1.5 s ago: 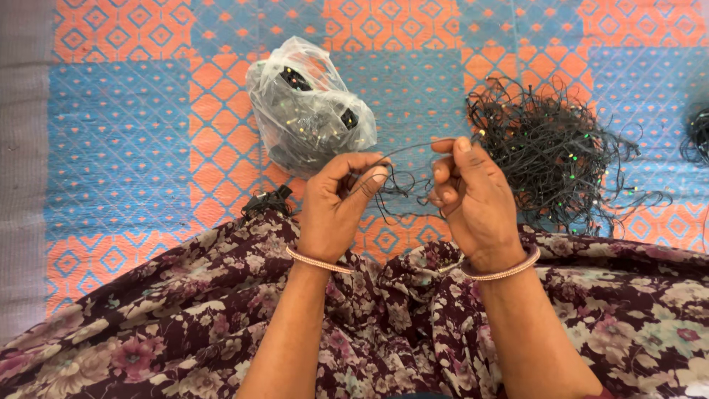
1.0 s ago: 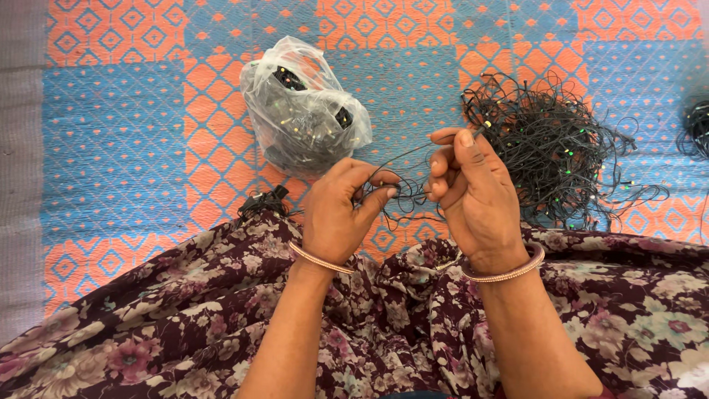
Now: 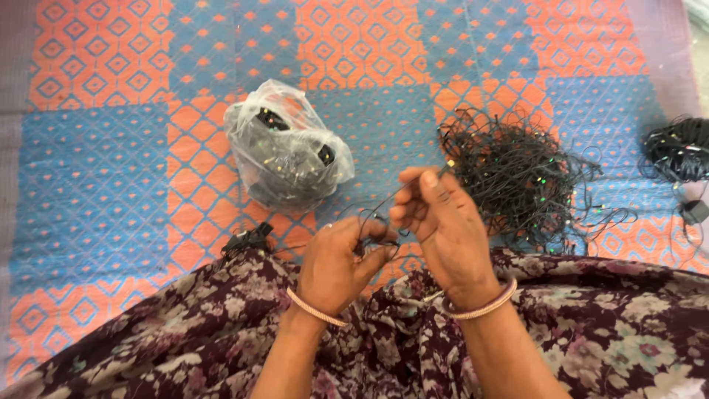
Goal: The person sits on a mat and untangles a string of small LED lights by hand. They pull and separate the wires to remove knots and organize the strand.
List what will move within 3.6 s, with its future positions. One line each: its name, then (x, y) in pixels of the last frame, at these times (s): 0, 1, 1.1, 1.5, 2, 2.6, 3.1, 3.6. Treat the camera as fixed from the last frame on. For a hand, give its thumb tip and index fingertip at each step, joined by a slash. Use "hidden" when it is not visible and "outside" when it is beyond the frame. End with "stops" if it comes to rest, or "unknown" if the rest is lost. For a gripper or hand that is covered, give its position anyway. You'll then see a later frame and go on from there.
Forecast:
black LED light string: (388, 227) (389, 216) (391, 215) (391, 211) (392, 213) (386, 219) (383, 212) (386, 199)
left hand: (388, 248)/(386, 231) (368, 224)/(370, 221) (365, 220)/(369, 214) (336, 206)/(341, 203) (317, 200)/(332, 200) (352, 172)/(371, 173) (503, 87)/(472, 111) (418, 53)/(391, 55)
right hand: (430, 178)/(405, 178) (424, 186)/(420, 180) (425, 187)/(420, 179) (446, 180)/(448, 167) (455, 181)/(457, 168) (445, 184)/(442, 173) (415, 190)/(404, 189) (421, 191)/(410, 207)

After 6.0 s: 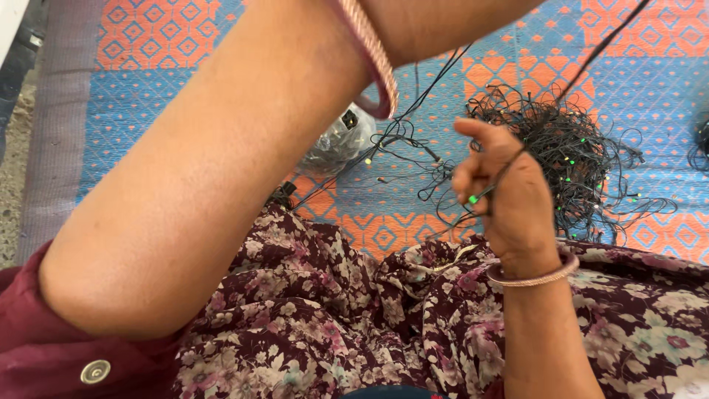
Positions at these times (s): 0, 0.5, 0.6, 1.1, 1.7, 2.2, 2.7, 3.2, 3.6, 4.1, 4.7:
black LED light string: (399, 135) (403, 105) (404, 101) (410, 112) (421, 165) (423, 171) (413, 170) (412, 163) (411, 159) (413, 163) (407, 164)
right hand: (505, 132)/(461, 135) outside/(693, 201) unknown

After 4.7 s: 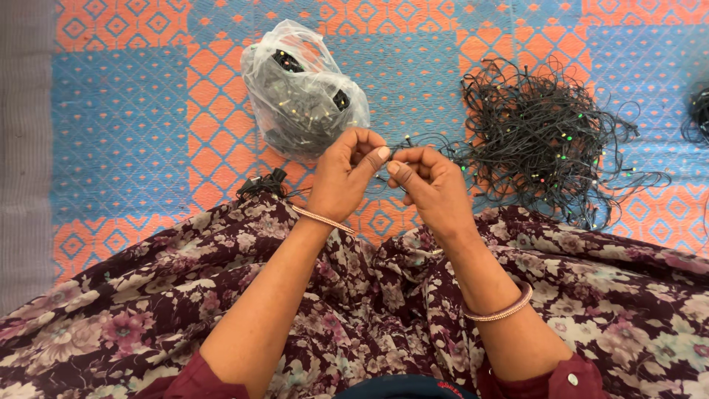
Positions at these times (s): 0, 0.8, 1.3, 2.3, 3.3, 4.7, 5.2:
black LED light string: (394, 153) (396, 152) (390, 149) (399, 157) (416, 172) (409, 163) (402, 158)
left hand: (385, 150)/(379, 148) (389, 157)/(384, 143) (359, 138)/(357, 122) (382, 166)/(370, 145) (406, 194)/(403, 180) (394, 153)/(389, 152) (381, 141)/(382, 138)
right hand: (395, 165)/(393, 163) (397, 160)/(402, 156) (407, 162)/(412, 165) (440, 144)/(435, 152) (429, 145)/(422, 138) (430, 148)/(425, 157) (427, 163)/(423, 163)

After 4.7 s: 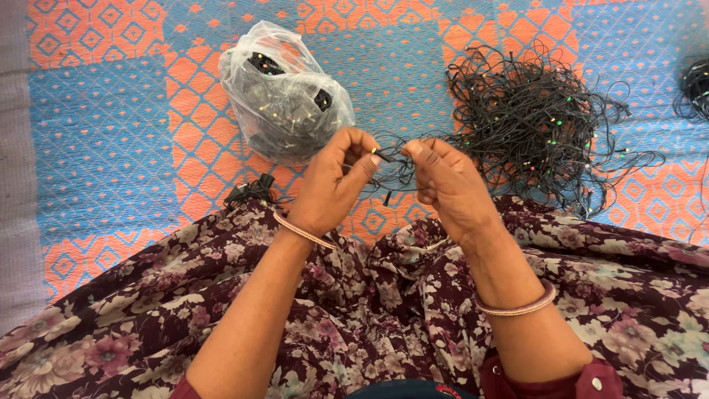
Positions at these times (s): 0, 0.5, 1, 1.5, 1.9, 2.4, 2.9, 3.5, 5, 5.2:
left hand: (377, 155)/(372, 154) (363, 144)/(364, 140) (390, 169)/(379, 177) (396, 175)/(396, 145) (401, 180)/(385, 165) (388, 157)/(366, 151) (387, 159)/(372, 154) (393, 168)/(381, 160) (375, 142)/(381, 142) (376, 143)/(379, 145)
right hand: (414, 148)/(410, 156) (412, 163)/(408, 162) (417, 151)/(413, 160) (418, 150)/(413, 155) (420, 148)/(417, 153) (416, 150)/(413, 156) (412, 152)/(402, 151) (424, 151)/(417, 172) (437, 134)/(406, 142) (408, 156)/(404, 145)

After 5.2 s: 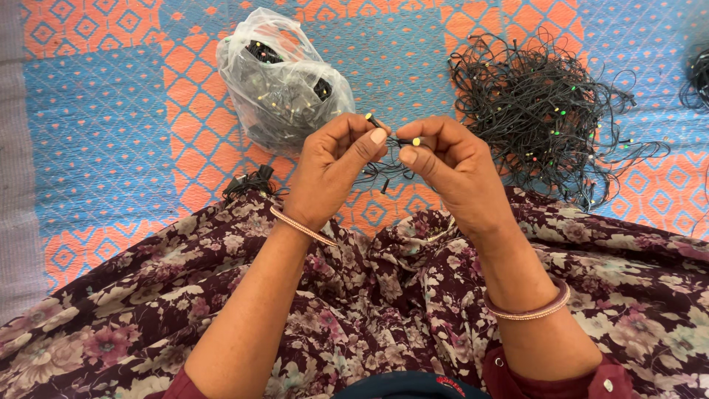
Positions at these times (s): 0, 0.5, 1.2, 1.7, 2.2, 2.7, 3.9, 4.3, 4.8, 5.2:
black LED light string: (392, 157) (398, 150) (396, 144) (396, 147) (411, 144) (392, 145) (379, 150) stops
left hand: (377, 136)/(380, 138) (373, 130)/(376, 130) (332, 105)/(346, 106) (322, 89)/(334, 93) (394, 82)/(395, 86) (386, 110)/(380, 93) (367, 178)/(347, 159) (355, 153)/(353, 148) (368, 185)/(359, 154) (364, 160)/(353, 153)
right hand: (409, 149)/(405, 137) (441, 123)/(432, 128) (507, 94)/(491, 100) (558, 98)/(560, 69) (490, 120)/(494, 84) (392, 132)/(384, 132) (398, 114)/(389, 119) (401, 113)/(392, 119) stops

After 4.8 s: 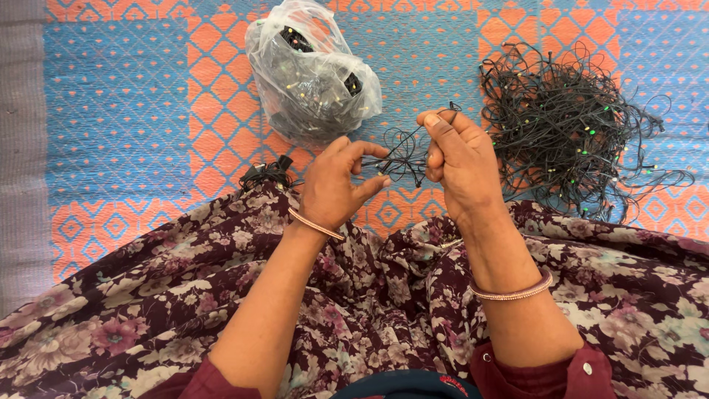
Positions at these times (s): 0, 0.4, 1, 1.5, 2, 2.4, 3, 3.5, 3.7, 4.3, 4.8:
black LED light string: (402, 155) (401, 153) (403, 153) (395, 145) (383, 141) (389, 128) (383, 126) (386, 124) (390, 122) (386, 132) (375, 137)
left hand: (388, 186)/(381, 153) (387, 160)/(375, 152) (377, 157)/(369, 150) (360, 127)/(361, 125) (354, 122)/(354, 121) (360, 125)/(350, 137) (350, 132)/(342, 127) (362, 141)/(349, 111) (381, 148)/(365, 125) (363, 138)/(359, 131) (367, 138)/(362, 135)
right hand: (434, 116)/(423, 120) (433, 117)/(422, 122) (433, 119)/(422, 125) (432, 126)/(423, 109) (368, 154)/(385, 143) (389, 140)/(398, 139) (393, 138)/(404, 141) (398, 138)/(405, 144) (400, 137)/(405, 142) (399, 136)/(404, 137) (378, 140)/(380, 135)

